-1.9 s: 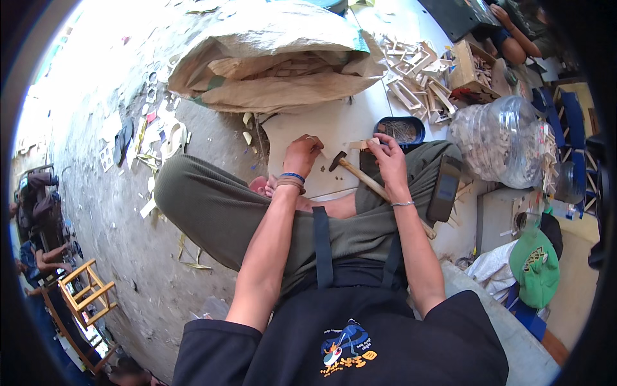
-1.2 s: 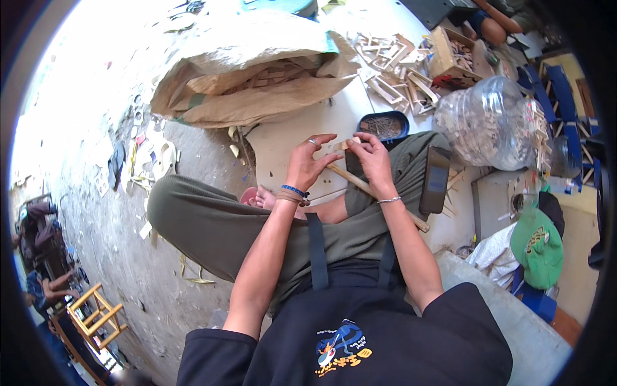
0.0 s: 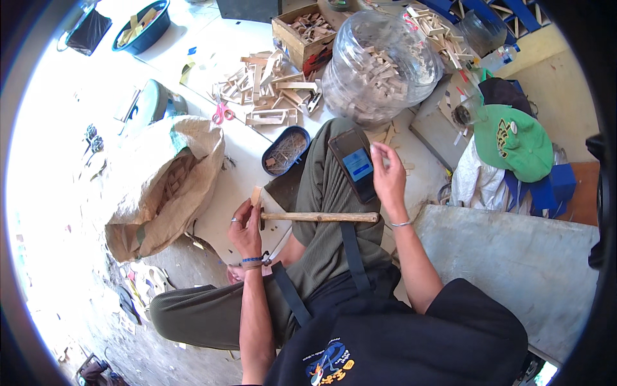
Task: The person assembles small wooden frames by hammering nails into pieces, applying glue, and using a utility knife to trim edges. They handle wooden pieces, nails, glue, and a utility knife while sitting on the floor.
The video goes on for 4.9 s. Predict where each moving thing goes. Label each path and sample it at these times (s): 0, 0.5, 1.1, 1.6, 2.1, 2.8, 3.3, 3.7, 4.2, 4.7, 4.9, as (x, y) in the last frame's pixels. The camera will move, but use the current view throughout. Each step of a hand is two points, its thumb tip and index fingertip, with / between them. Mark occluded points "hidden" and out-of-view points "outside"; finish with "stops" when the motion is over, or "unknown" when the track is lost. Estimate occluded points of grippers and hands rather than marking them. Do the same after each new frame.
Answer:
right hand: (373, 148)/(375, 146) (362, 171)/(371, 165) (363, 181)/(370, 174) (362, 176)/(371, 174) (367, 167)/(371, 175) (361, 151)/(369, 152) (352, 157)/(366, 148) (350, 161)/(367, 145) (349, 172)/(366, 145) (343, 172)/(373, 141) (333, 188)/(374, 154)

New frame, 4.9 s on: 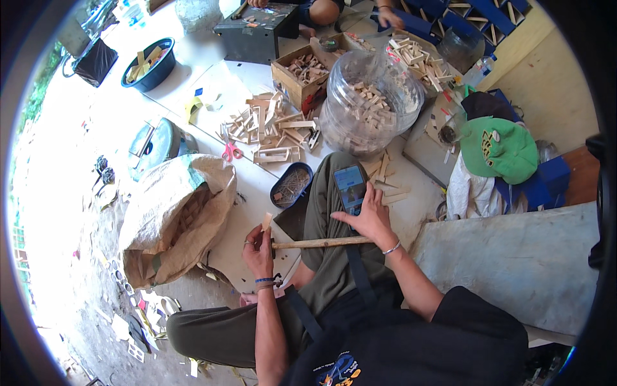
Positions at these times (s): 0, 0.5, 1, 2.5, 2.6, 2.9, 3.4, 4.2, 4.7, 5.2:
black smartphone: (353, 191) (355, 190) (351, 161) hidden hidden hidden hidden hidden hidden hidden
small metal nail: hidden hidden hidden hidden hidden hidden hidden hidden (287, 194) (276, 211)
left hand: (267, 231)/(261, 226) (269, 229)/(262, 224) (269, 228)/(263, 224) (272, 230)/(264, 225) (273, 230)/(264, 225) (277, 228)/(270, 223) (278, 225)/(271, 221) stops
right hand: (336, 215)/(371, 181) (350, 220)/(375, 193) (351, 190)/(381, 155) (404, 15)/(406, 11) (396, 14)/(389, 8) (295, 182)/(293, 178) (301, 187)/(298, 183) (301, 177)/(298, 169) (291, 193)/(288, 190) (280, 211)/(275, 207)

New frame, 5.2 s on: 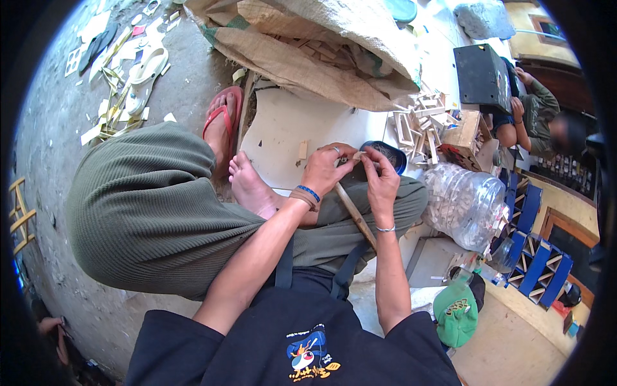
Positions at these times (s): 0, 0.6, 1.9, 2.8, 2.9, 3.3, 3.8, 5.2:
hammer with wooden handle: (354, 212) (354, 212) (354, 212) (354, 212) (354, 212) (346, 196) (390, 194) (382, 191)
small wooden frame piece: (357, 155) (355, 157) (358, 154) (353, 155) (354, 154) (349, 151) stops
left hand: (354, 160)/(353, 152) (355, 160)/(354, 153) (352, 161)/(351, 149) (346, 157)/(347, 152) (345, 157)/(346, 152) (338, 153)/(339, 149) (340, 155)/(341, 150) (345, 157)/(346, 152)
right hand: (366, 159)/(366, 151) (366, 157)/(366, 153) (367, 153)/(372, 142) (358, 152)/(365, 146) (365, 153)/(368, 151) (335, 204)/(343, 197) (369, 208)/(386, 184) (364, 205)/(381, 182)

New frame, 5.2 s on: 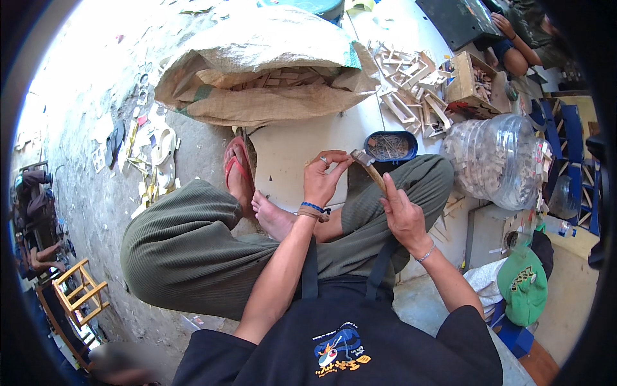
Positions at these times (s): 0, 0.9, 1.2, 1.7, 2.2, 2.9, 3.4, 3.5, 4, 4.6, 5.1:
hammer with wooden handle: (382, 183) (369, 174) (369, 171) (369, 168) (376, 183) (375, 183) (377, 187) (374, 185) (376, 173) (372, 181) (369, 185)
small wooden frame piece: (350, 158) (349, 158) (349, 159) (348, 158) (351, 157) (351, 158) (350, 159) (350, 159) (351, 145) (353, 151) (353, 154)
left hand: (348, 162)/(347, 157) (347, 165)/(343, 153) (347, 164)/(344, 156) (346, 163)/(344, 155) (349, 163)/(345, 156) (349, 163)/(345, 157) (350, 162)/(346, 156) (349, 163)/(345, 156) (344, 156)/(338, 143) (345, 153)/(345, 144) (346, 155)/(347, 146)
right hand: (382, 201)/(385, 174) (357, 151)/(356, 159) (356, 151)/(358, 158) (355, 151)/(359, 153) (383, 198)/(382, 170) (384, 198)/(380, 173) (385, 200)/(381, 176) (384, 199)/(380, 174) (366, 143)/(365, 144) (361, 150)/(358, 155) (360, 154)/(358, 160)

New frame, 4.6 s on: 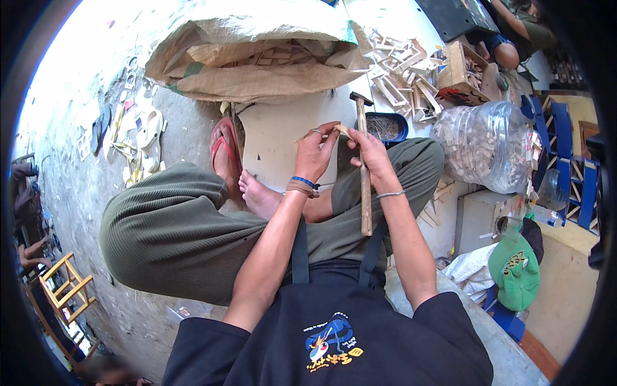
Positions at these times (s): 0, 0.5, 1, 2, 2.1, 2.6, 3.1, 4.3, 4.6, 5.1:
hammer with wooden handle: (364, 158) (362, 163) (353, 163) (354, 149) (358, 149) (366, 149) (364, 150) (339, 150) (317, 134) (297, 133)
small wooden frame piece: (343, 130) (343, 134) (335, 136) (341, 136) (340, 135) (340, 135) (340, 135) (300, 123) (276, 126) (273, 127)
left hand: (336, 133)/(335, 124) (336, 135)/(337, 126) (330, 136)/(336, 127) (329, 134)/(331, 125) (329, 134)/(331, 125) (330, 133)/(332, 125) (330, 133)/(332, 125) (295, 130)/(289, 124) (274, 134)/(272, 131) (273, 141)/(268, 142)
right hand: (352, 129)/(349, 135) (351, 134)/(349, 140) (345, 136)/(341, 142) (362, 165)/(360, 135) (362, 165)/(361, 134) (366, 167)/(367, 136) (364, 168)/(364, 138) (346, 162)/(345, 139) (326, 148)/(319, 127) (326, 143)/(294, 128)

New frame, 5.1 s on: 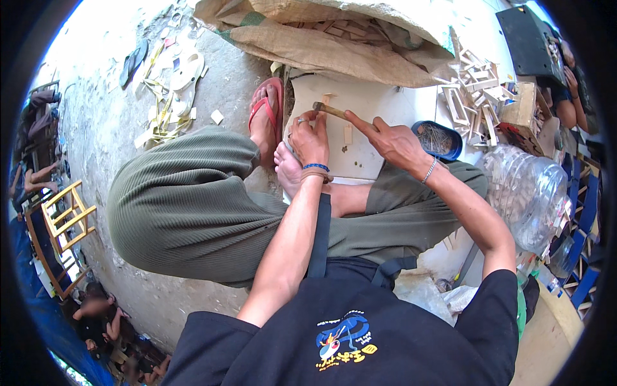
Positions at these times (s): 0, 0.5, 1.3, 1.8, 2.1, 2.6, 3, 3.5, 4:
hammer with wooden handle: (351, 118) (352, 108) (350, 108) (351, 109) (356, 122) (429, 128) (423, 146) (429, 153) (428, 154)
small wooden frame piece: (325, 101) (322, 109) (322, 109) (323, 107) (326, 99) (363, 110) (397, 141) (406, 151) (405, 153)
left hand: (321, 116)/(315, 116) (322, 119)/(316, 119) (323, 118)/(317, 119) (324, 117)/(319, 119) (326, 117)/(316, 106) (353, 120)/(351, 112) (387, 142)/(387, 133) (392, 149)/(399, 142) (392, 152)/(401, 144)
right hand: (377, 137)/(351, 112) (378, 131)/(352, 106) (377, 130)/(350, 107) (374, 128)/(350, 104) (372, 136)/(361, 108) (420, 138)/(426, 135) (410, 146)/(412, 145) (415, 152)/(412, 155) (415, 155)/(412, 158)

